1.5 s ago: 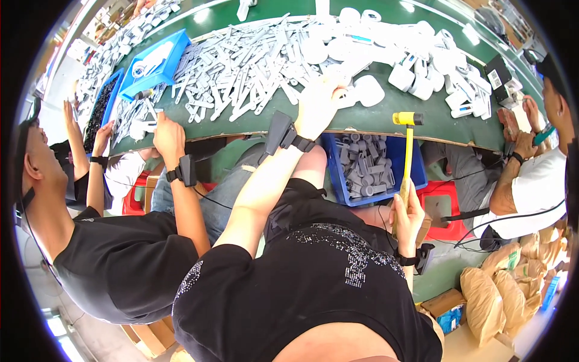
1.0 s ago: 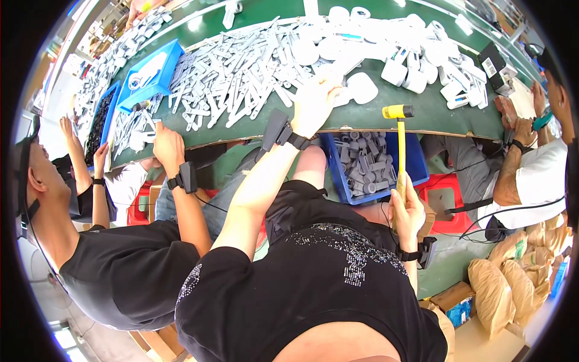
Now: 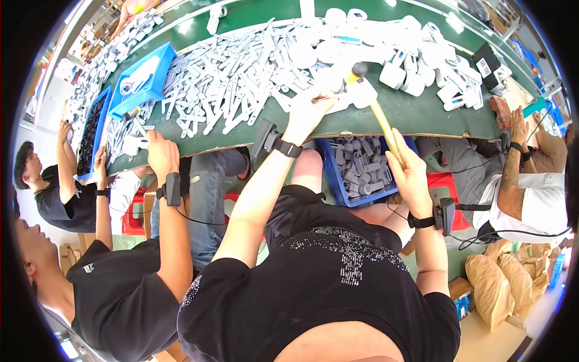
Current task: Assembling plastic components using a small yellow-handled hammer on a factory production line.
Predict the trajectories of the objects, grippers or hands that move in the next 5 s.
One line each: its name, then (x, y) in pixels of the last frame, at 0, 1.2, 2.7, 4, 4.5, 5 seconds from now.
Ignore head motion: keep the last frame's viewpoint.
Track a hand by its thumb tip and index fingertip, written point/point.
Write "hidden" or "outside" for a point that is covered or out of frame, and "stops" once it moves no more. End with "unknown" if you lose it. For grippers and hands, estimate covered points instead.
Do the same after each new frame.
yellow-handled hammer: (380, 116) (369, 126) (350, 136) (404, 145) (403, 147) (403, 156)
left hand: (334, 102)/(334, 96) (340, 112)/(330, 105) (332, 116)/(321, 108) (275, 64)/(288, 58) (284, 64)/(280, 56) (301, 59)/(303, 46)
right hand: (389, 154)/(395, 129) (388, 166)/(392, 141) (371, 174)/(371, 149) (398, 192)/(406, 173) (397, 192)/(404, 172) (396, 200)/(406, 180)

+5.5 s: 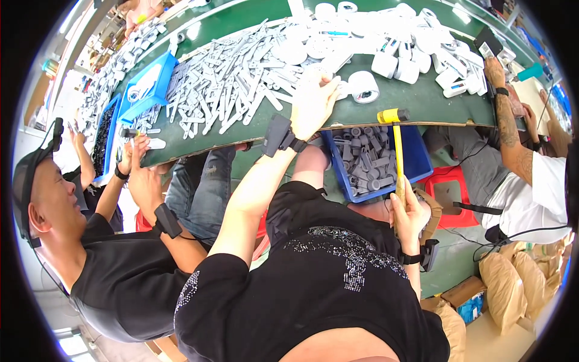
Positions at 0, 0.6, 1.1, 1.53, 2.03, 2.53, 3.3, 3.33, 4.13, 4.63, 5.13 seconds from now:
yellow-handled hammer: (398, 150) (392, 146) (379, 121) (385, 110) (394, 97) (389, 109) (366, 128) (366, 126) (375, 121) (354, 133) (395, 113)
white plastic housing with round head and handle: (346, 91) (352, 96) (356, 100) (355, 100) (357, 101) (356, 102) (356, 103) (355, 104) (354, 102) (356, 102) (358, 96)
gray plastic cover strip: (333, 89) (337, 96) (342, 100) (342, 101) (345, 103) (343, 105) (337, 108) (337, 109) (336, 107) (340, 106) (346, 100)
left hand: (335, 90)/(336, 81) (337, 95)/(340, 87) (341, 98)/(342, 91) (341, 98)/(340, 93) (345, 101)/(344, 97) (343, 104)/(338, 98) (341, 113)/(331, 99) (339, 113)/(329, 99) (333, 117)/(324, 109) (334, 114)/(326, 107) (339, 108)/(340, 90)
right hand: (391, 197)/(401, 175) (389, 192)/(398, 169) (389, 161)/(396, 134) (394, 157)/(400, 129) (401, 157)/(407, 130) (400, 165)/(405, 137) (386, 173)/(387, 145) (387, 171)/(388, 143) (383, 170)/(387, 143) (372, 174)/(373, 147) (397, 165)/(406, 137)

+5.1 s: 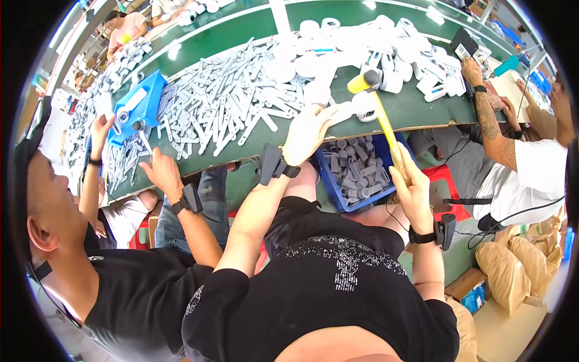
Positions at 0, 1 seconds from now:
yellow-handled hammer: (385, 122) (402, 138)
white plastic housing with round head and handle: (349, 110) (238, 29)
left hand: (330, 122)/(330, 105) (279, 31)/(274, 25)
right hand: (390, 171)/(396, 144) (399, 181)/(408, 161)

